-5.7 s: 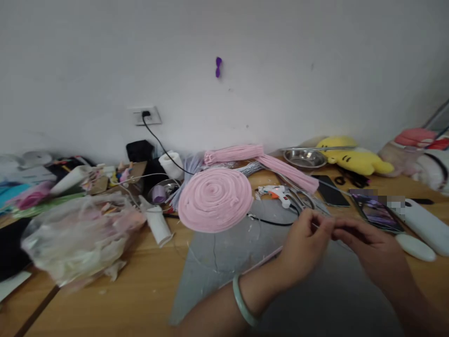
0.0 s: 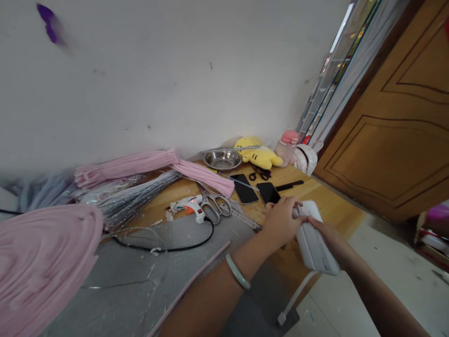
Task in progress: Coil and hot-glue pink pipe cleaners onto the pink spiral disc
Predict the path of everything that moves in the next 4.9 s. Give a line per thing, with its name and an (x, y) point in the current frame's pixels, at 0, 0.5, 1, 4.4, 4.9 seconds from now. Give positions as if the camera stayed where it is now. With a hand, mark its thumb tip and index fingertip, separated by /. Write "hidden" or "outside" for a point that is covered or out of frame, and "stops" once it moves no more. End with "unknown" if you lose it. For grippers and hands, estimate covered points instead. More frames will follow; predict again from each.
white power bank with cable: (316, 240) (326, 212) (315, 208) (317, 202) (317, 202)
left hand: (307, 217)/(301, 206) (322, 216)/(317, 209) (315, 206)/(311, 200) (288, 202)/(288, 203) unknown
right hand: (304, 217)/(298, 228) (322, 197)/(310, 205) (308, 200)/(308, 206) (280, 206)/(283, 197) unknown

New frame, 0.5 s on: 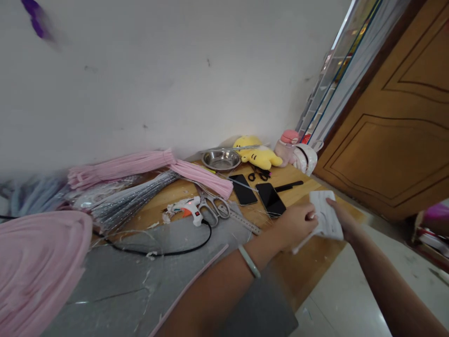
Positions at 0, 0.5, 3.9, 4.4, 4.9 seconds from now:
white power bank with cable: (326, 215) (315, 211) (317, 204) (317, 204) hidden
smartphone with purple screen image: (270, 199) (270, 199) (276, 195) (264, 197) (242, 199)
left hand: (322, 220)/(317, 213) (315, 209)/(310, 203) (288, 204)/(287, 205) unknown
right hand: (322, 200)/(309, 207) (308, 203)/(308, 209) (279, 208)/(283, 199) unknown

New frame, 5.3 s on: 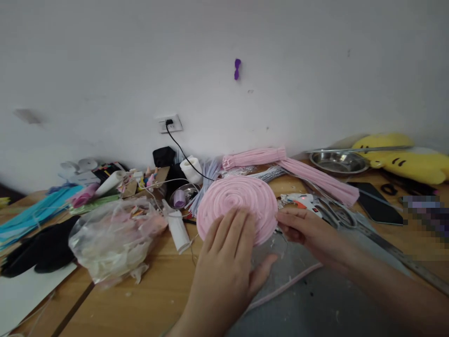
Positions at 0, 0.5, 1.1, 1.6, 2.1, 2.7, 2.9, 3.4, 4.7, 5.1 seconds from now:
pink spiral disc on wire frame: (237, 210) (237, 211) (235, 211) (234, 209) (235, 210) (209, 194) (221, 196) (232, 192) (215, 197) (239, 209)
single pink pipe cleaner: hidden hidden hidden hidden hidden hidden hidden hidden (350, 160) (333, 191)
left hand: (271, 250)/(257, 218) (266, 249)/(261, 222) (256, 238)/(260, 219) (249, 236)/(255, 219) (247, 237)/(255, 218) (192, 214)/(203, 193) (199, 213)/(208, 192) (219, 216)/(229, 196) (200, 197)/(196, 185) (220, 204)/(218, 191)
right hand: (274, 215)/(288, 231) (275, 212)/(281, 227) (269, 210)/(279, 225) (268, 209)/(276, 222) (270, 223)/(274, 237) (301, 208)/(304, 212) (305, 222)/(303, 239) (322, 190)/(330, 203) (345, 113)/(339, 122) (255, 194)/(262, 191)

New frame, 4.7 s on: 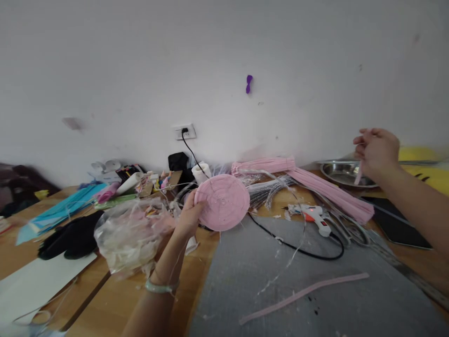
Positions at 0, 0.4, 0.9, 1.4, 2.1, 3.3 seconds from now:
pink spiral disc on wire frame: (222, 202) (243, 216) (253, 230) (255, 225) (255, 212) (242, 217)
single pink pipe cleaner: (359, 174) (339, 205) (304, 259) (298, 244) (292, 230) (305, 230)
left hand: (208, 201)/(205, 190) (226, 210)/(225, 197) (224, 251)/(236, 221) (219, 246)/(232, 226) (210, 254)/(222, 226) (205, 244)/(209, 247)
right hand: (354, 127)/(347, 136) (259, 202)/(267, 200) (276, 227)/(264, 216) (280, 225)/(264, 210) (279, 213)/(279, 203) (380, 131)/(385, 166)

